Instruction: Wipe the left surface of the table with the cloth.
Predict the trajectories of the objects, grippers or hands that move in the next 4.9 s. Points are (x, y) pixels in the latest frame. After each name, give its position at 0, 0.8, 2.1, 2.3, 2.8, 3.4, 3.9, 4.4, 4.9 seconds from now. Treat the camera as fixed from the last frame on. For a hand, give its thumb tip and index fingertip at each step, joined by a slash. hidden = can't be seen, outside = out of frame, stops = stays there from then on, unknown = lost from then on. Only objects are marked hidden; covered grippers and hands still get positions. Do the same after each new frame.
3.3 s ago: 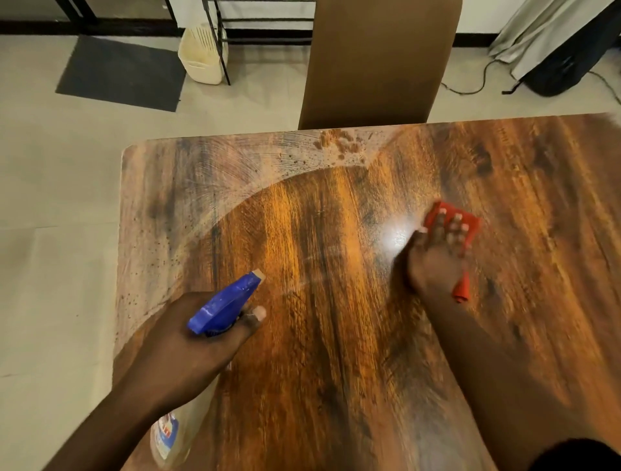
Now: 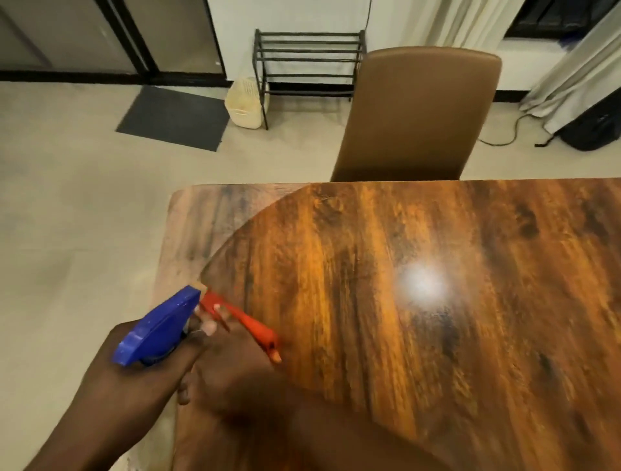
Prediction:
red cloth: (241, 328) (329, 204) (263, 224) (208, 197) (167, 386) (240, 419) (180, 468) outside outside
spray bottle with blue nozzle: (155, 348) outside outside outside outside outside outside outside outside
left hand: (217, 346)/(191, 368) (34, 386)/(55, 401) (7, 383)/(19, 410) outside/(0, 415) outside outside outside outside outside
right hand: (196, 399)/(189, 357) (301, 204)/(325, 182) (241, 221)/(268, 196) (182, 197)/(201, 170) (140, 430)/(124, 385) (234, 409)/(244, 357) outside/(139, 450) outside outside

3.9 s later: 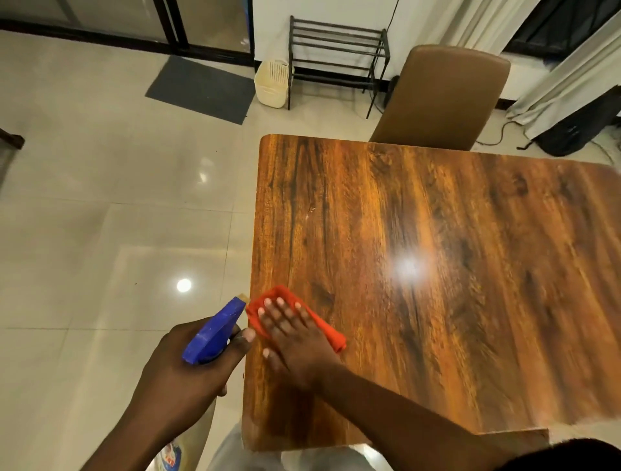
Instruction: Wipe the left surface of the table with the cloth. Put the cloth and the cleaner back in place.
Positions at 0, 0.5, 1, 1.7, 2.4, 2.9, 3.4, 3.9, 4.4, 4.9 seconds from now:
red cloth: (293, 319) (333, 423) (368, 415) (346, 284) (291, 343) (304, 413) (297, 432) (263, 466) (182, 340) (193, 161)
spray bottle with blue nozzle: (209, 348) outside outside (241, 372) (214, 411) outside outside outside outside outside
left hand: (250, 319)/(236, 339) (302, 459)/outside outside (280, 344)/(265, 362) (259, 377)/(241, 394) outside outside outside outside (21, 44)/(32, 70)
right hand: (265, 346)/(262, 307) (328, 470)/(315, 424) (361, 432)/(369, 381) (341, 265)/(349, 245) (263, 359)/(251, 326) (311, 402)/(322, 352) (307, 447)/(309, 437) outside/(273, 439) (167, 350)/(201, 311) (181, 133)/(215, 138)

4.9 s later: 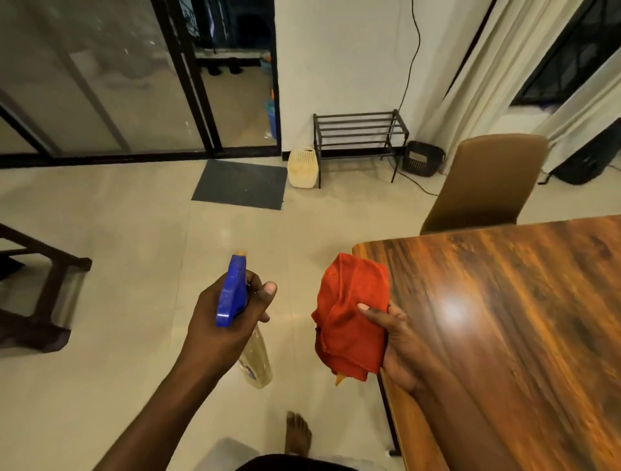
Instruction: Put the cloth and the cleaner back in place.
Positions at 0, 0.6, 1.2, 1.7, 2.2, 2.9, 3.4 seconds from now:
red cloth: (350, 316) (311, 170) (339, 98) (339, 74) (337, 104) (339, 132) (339, 132)
spray bottle with blue nozzle: (235, 309) (215, 121) (269, 51) (289, 36) (302, 75) (306, 108) (305, 143)
left hand: (271, 285)/(260, 292) (237, 106)/(230, 119) (284, 42)/(279, 51) (301, 29)/(295, 37) (311, 74)/(306, 73) (314, 105)/(309, 107) (312, 140)/(305, 142)
right hand: (356, 303)/(361, 287) (316, 153)/(321, 153) (341, 80)/(347, 90) (341, 59)/(344, 68) (337, 98)/(337, 97) (345, 123)/(348, 123) (312, 147)/(312, 145)

